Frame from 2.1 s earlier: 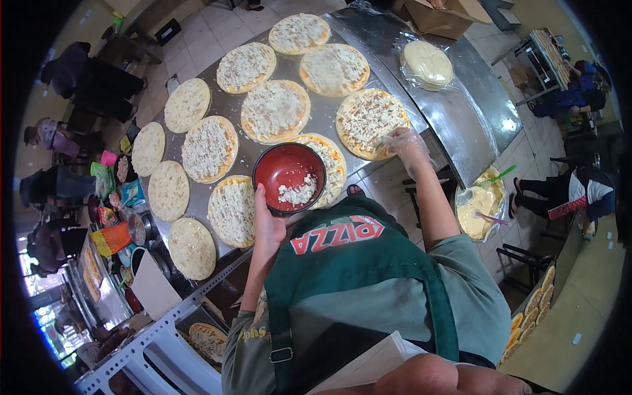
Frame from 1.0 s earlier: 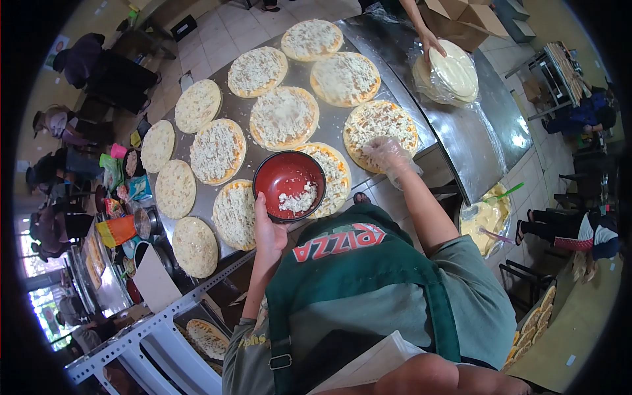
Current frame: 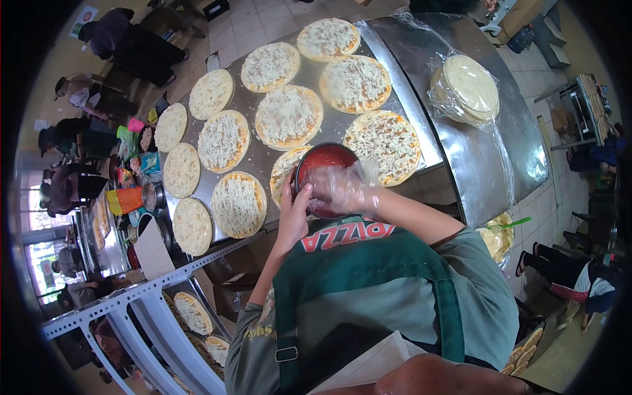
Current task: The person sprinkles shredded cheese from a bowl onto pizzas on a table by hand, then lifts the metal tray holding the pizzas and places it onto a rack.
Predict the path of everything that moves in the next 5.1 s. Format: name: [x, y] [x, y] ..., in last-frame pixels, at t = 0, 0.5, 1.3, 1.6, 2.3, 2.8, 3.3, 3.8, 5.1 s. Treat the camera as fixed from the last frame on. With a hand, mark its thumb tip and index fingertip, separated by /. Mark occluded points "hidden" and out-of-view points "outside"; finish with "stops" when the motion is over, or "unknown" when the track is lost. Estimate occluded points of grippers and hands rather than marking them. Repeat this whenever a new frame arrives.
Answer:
red bowl with black rim: [327, 174] [362, 164] [308, 176] [314, 177] [323, 173] [239, 217] [112, 288] [126, 265] hidden
left hand: [306, 186]/[298, 168] [342, 177]/[313, 161] [275, 193]/[267, 190] [281, 192]/[271, 188] [303, 179]/[293, 176] [239, 209]/[246, 200] [153, 244]/[161, 244] [153, 236]/[155, 227] [287, 215]/[298, 213]
right hand: [314, 199]/[305, 182] [345, 200]/[334, 192] [373, 124]/[374, 120] [398, 120]/[400, 117] [391, 149]/[389, 146] [290, 180]/[277, 169] [264, 171]/[266, 159] [326, 169]/[333, 159] [446, 162]/[435, 166]

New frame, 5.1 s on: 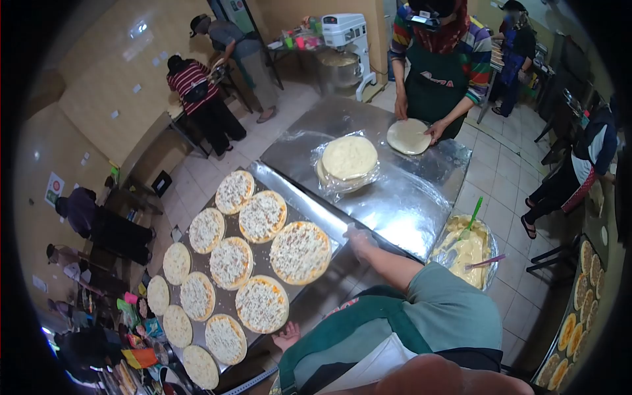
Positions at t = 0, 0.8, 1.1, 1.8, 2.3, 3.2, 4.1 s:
large metal tray of cheese pizzas: [217, 278] [216, 279] [215, 279] [217, 281] [220, 281] [212, 272] [204, 258]
left hand: [268, 335]/[278, 331] [266, 327]/[274, 323] [265, 325]/[273, 321] [276, 324]/[282, 320] [278, 321]/[277, 313] [275, 321]/[272, 314] [270, 322]/[276, 314]
right hand: [350, 229]/[348, 237] [342, 231]/[342, 242] [341, 231]/[341, 241] [341, 239]/[342, 241] [336, 241]/[331, 245] [328, 238]/[325, 244] [315, 281]/[311, 286]

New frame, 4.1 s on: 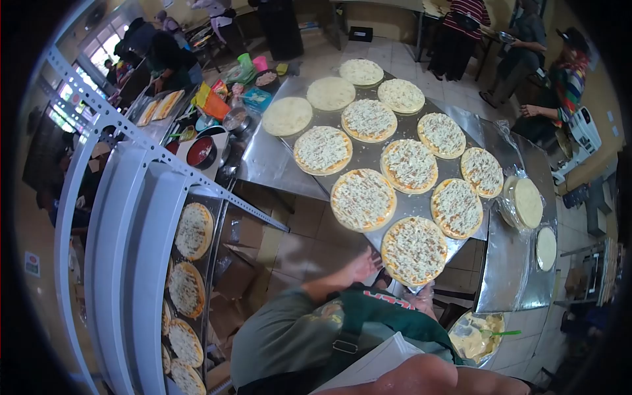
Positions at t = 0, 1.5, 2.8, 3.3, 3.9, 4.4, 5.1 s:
large metal tray of cheese pizzas: [389, 142] [381, 152] [374, 146] [370, 147] [368, 153] [360, 156] [355, 166]
left hand: [369, 247]/[379, 249] [276, 276]/[297, 273] [241, 305]/[267, 290] [234, 308]/[257, 293] [246, 296]/[261, 287] [245, 301]/[256, 289] [232, 321]/[244, 308]
right hand: [426, 276]/[417, 272] [471, 278]/[463, 267] [502, 281]/[480, 274] [498, 290]/[485, 278] [514, 281]/[506, 268] [513, 245]/[508, 228] [523, 267]/[506, 258]

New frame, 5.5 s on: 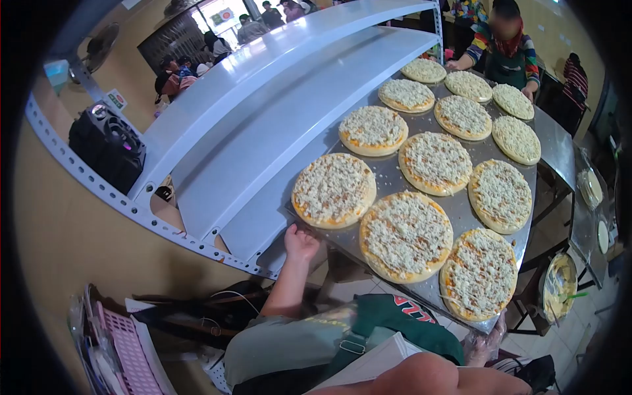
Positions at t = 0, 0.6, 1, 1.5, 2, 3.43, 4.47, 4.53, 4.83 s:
large metal tray of cheese pizzas: [446, 144] [437, 136] [403, 121] [401, 120] [468, 82] stops
left hand: [296, 223]/[308, 218] [395, 282]/[413, 271] [350, 259]/[363, 249] [342, 249]/[352, 243] [369, 284]/[377, 285] [396, 295]/[401, 295] [502, 250]/[500, 248] [504, 246]/[501, 243] [539, 237]/[535, 235]
right hand: [490, 329]/[500, 302] [472, 304]/[462, 290] [447, 298]/[432, 281] [493, 314]/[490, 311] [489, 319]/[487, 318] [496, 330]/[491, 333] [516, 338]/[514, 340] [519, 338]/[517, 340] [541, 324]/[537, 326]

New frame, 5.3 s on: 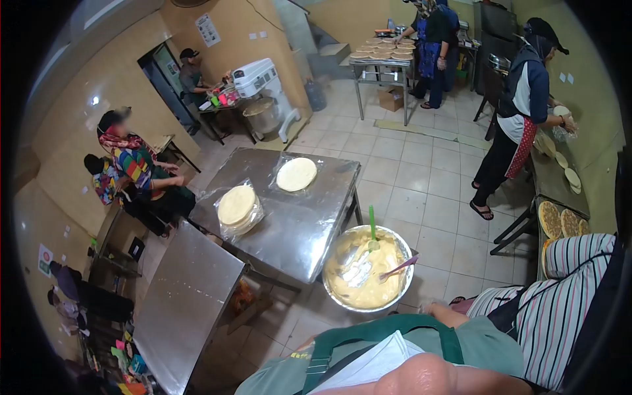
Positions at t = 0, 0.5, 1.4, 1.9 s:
left hand: [331, 320]/[328, 316] [347, 310]/[345, 308] [367, 297]/[362, 298] [368, 313]/[364, 313]
right hand: [425, 314]/[424, 313] [451, 299]/[450, 297] [451, 245]/[452, 246] [454, 237]/[453, 239]

